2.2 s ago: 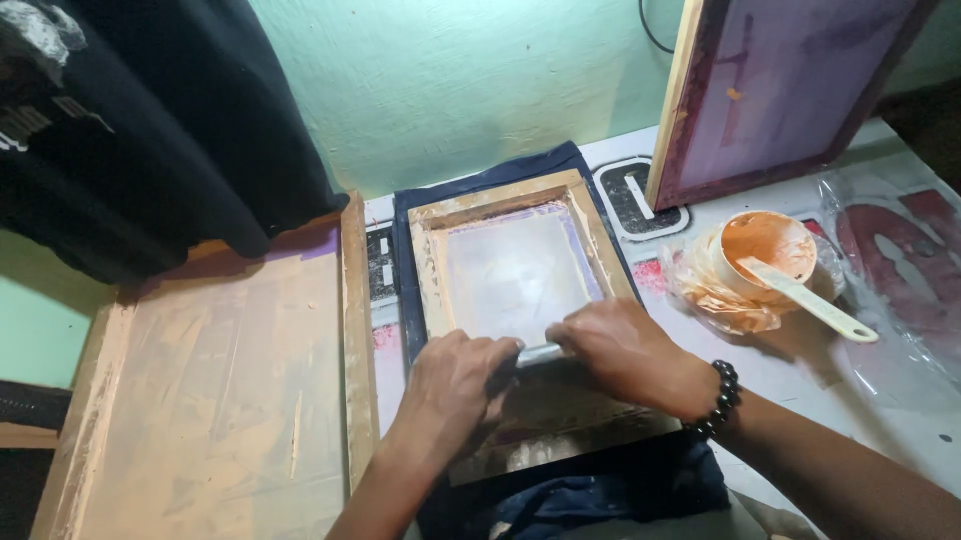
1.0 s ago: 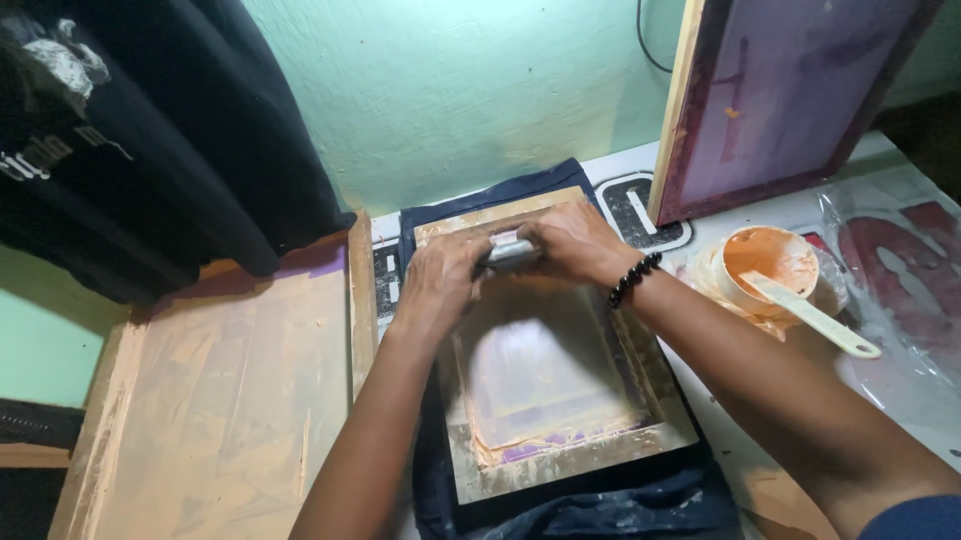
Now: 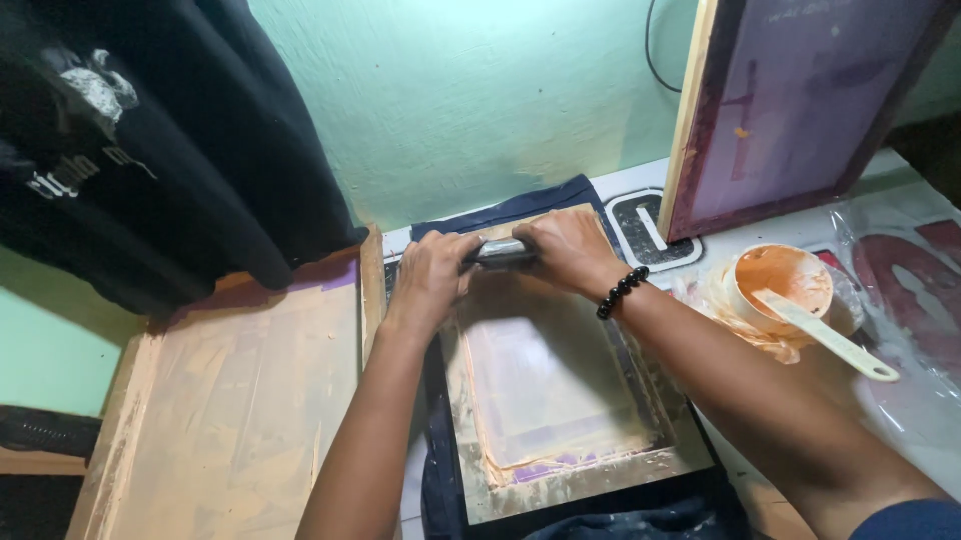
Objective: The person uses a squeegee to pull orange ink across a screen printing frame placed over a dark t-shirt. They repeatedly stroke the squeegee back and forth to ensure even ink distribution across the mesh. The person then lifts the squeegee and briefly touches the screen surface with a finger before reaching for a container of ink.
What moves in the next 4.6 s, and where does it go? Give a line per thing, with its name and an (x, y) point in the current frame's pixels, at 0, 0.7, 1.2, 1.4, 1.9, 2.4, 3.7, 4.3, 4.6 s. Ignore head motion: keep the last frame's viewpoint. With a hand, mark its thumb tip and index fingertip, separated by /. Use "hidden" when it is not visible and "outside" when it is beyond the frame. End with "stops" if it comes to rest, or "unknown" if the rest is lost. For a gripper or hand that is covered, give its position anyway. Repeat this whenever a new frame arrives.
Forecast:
metal-handled squeegee: (503, 253) (542, 413) (527, 294) (544, 350) (517, 267) (560, 407) (551, 373) (548, 360) (524, 275)
left hand: (475, 268)/(481, 252) (513, 439)/(516, 408) (500, 321)/(502, 300) (506, 381)/(514, 363) (489, 290)/(494, 267) (521, 437)/(529, 412) (512, 407)/(519, 383) (508, 391)/(511, 380) (494, 295)/(497, 274)
right hand: (520, 271)/(528, 250) (574, 396)/(573, 400) (554, 300)/(551, 287) (585, 355)/(571, 345) (538, 282)/(538, 266) (609, 392)/(596, 401) (585, 369)/(591, 368) (593, 367)/(583, 359) (563, 287)/(558, 268)

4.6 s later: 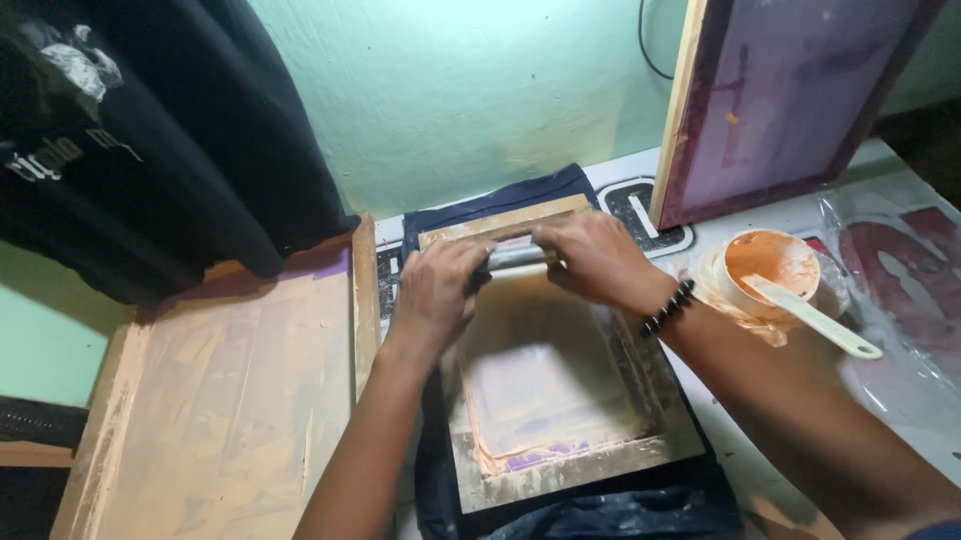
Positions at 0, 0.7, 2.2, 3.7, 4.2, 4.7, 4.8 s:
metal-handled squeegee: (517, 260) (550, 403) (551, 414) (544, 426) (519, 314) (503, 253) (505, 258)
left hand: (487, 279)/(490, 259) (504, 441)/(522, 398) (508, 456)/(522, 406) (511, 459)/(516, 420) (487, 349)/(490, 332) (472, 274)/(473, 256) (475, 282)/(476, 263)
right hand: (556, 272)/(550, 252) (601, 387)/(593, 392) (602, 391)/(589, 399) (589, 421)/(601, 414) (555, 314)/(546, 307) (540, 269)/(531, 246) (527, 278)/(530, 255)

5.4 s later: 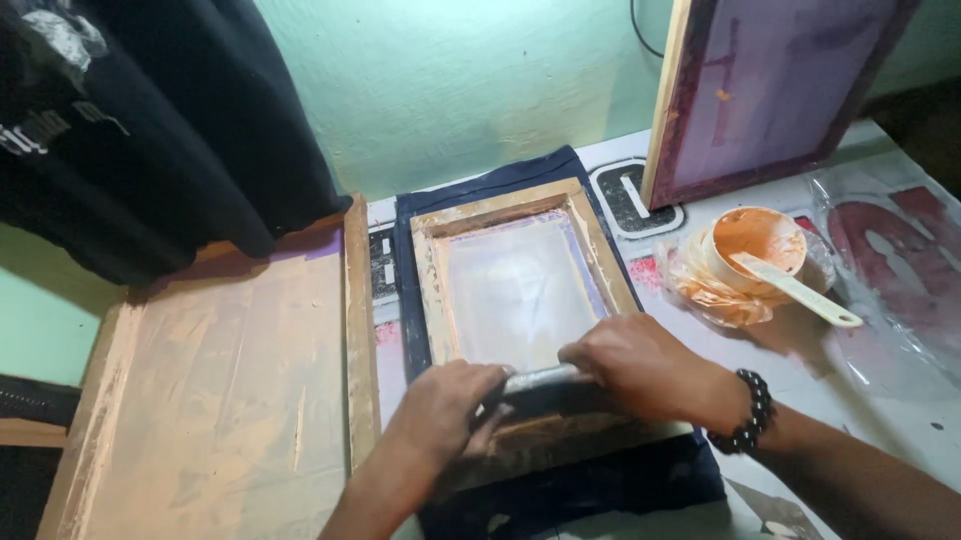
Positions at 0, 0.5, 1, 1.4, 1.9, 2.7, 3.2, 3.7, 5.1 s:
metal-handled squeegee: (541, 387) (519, 317) (501, 246) (531, 357) (547, 399) (508, 298) (507, 301) (531, 313) (526, 255)
left hand: (502, 416)/(510, 384) (477, 351)/(484, 333) (469, 264)/(466, 250) (494, 377)/(501, 346) (512, 398)/(507, 390) (470, 321)/(477, 300) (473, 331)/(473, 310) (493, 322)/(499, 291) (552, 432)/(556, 443)
right hand: (606, 370)/(591, 383) (561, 317)/(556, 314) (524, 263)/(533, 241) (582, 342)/(569, 345) (574, 430)/(587, 394) (563, 307)/(551, 291) (539, 297)/(548, 296) (555, 339)/(579, 314) (550, 253)/(556, 253)

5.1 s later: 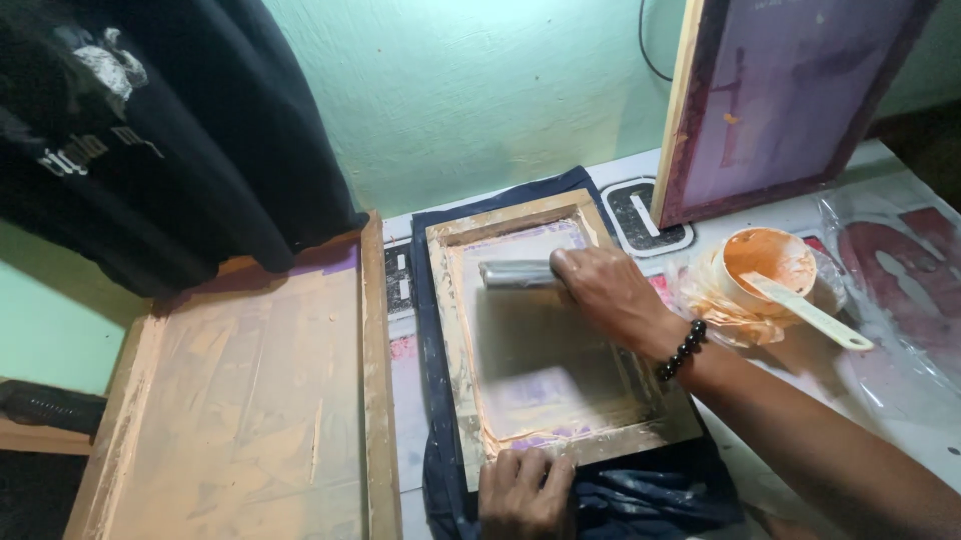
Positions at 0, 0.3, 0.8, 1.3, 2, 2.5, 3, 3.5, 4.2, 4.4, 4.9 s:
metal-handled squeegee: (536, 276) (531, 300) (524, 262) (542, 317) (550, 362) (537, 336) (525, 288) (525, 278) (517, 247) (513, 274) (542, 348)
left hand: (562, 453)/(566, 464) (565, 492)/(566, 475) (565, 491)/(565, 472) (563, 494)/(567, 472) (553, 504)/(560, 473) (551, 495)/(562, 475) (555, 512)/(564, 469) (557, 508)/(562, 473) (555, 497)/(562, 473) (560, 512)/(567, 470) (556, 526)/(566, 481)
right hand: (560, 275)/(566, 274) (552, 305)/(541, 282) (562, 261)/(545, 256) (557, 333)/(562, 318) (575, 377)/(568, 368) (581, 321)/(562, 337) (551, 277)/(526, 281) (533, 284)/(538, 278) (546, 242)/(534, 251) (527, 261)/(527, 270) (551, 363)/(559, 354)

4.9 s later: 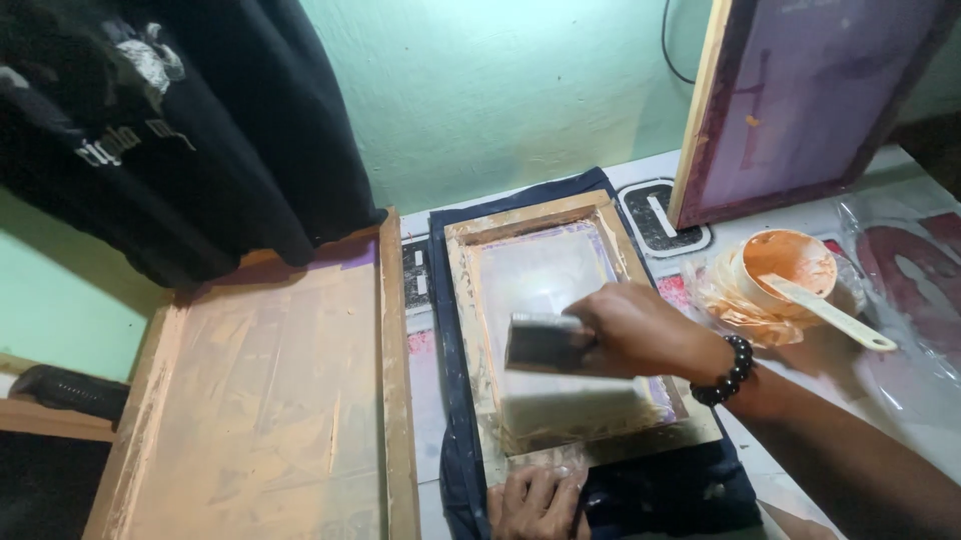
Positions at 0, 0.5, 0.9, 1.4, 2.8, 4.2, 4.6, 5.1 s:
metal-handled squeegee: (563, 342) (565, 350) (536, 251) (569, 376) (532, 342) (540, 252) (562, 353) (544, 273)
left hand: (576, 517)/(586, 473) (571, 500)/(587, 471) (576, 496)/(583, 471) (587, 499)/(586, 465) (577, 505)/(580, 475) (573, 494)/(580, 470) (568, 469)/(583, 468) (574, 506)/(585, 471)
right hand: (571, 356)/(580, 348) (597, 341)/(583, 350) (548, 257)/(545, 250) (602, 361)/(590, 369) (545, 327)/(543, 334) (550, 248)/(538, 245) (563, 334)/(603, 358) (539, 285)/(542, 267)

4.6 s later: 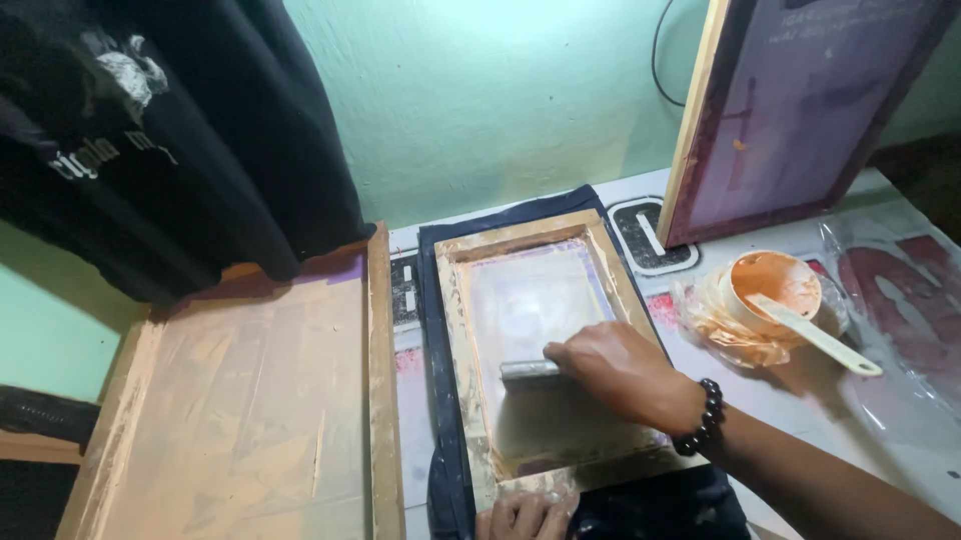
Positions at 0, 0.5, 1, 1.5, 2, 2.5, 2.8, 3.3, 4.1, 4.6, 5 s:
metal-handled squeegee: (554, 372) (536, 290) (535, 261) (542, 387) (540, 276) (542, 273) (530, 274) (563, 424) (515, 301) (561, 418) (537, 299)
left hand: (561, 492)/(576, 490) (567, 529)/(578, 493) (573, 520)/(576, 498) (571, 528)/(573, 499) (575, 516)/(578, 504) (565, 530)/(577, 493) (567, 524)/(577, 493) (570, 536)/(571, 507) (567, 534)/(577, 490) (572, 537)/(575, 503) (566, 529)/(577, 493)
right hand: (555, 353)/(596, 377) (531, 302)/(534, 284) (550, 256)/(538, 257) (544, 368)/(548, 384) (541, 281)/(538, 262) (548, 267)/(549, 272) (534, 274)/(527, 266) (586, 420)/(578, 417) (523, 287)/(517, 293) (566, 443)/(575, 412) (531, 302)/(530, 295)

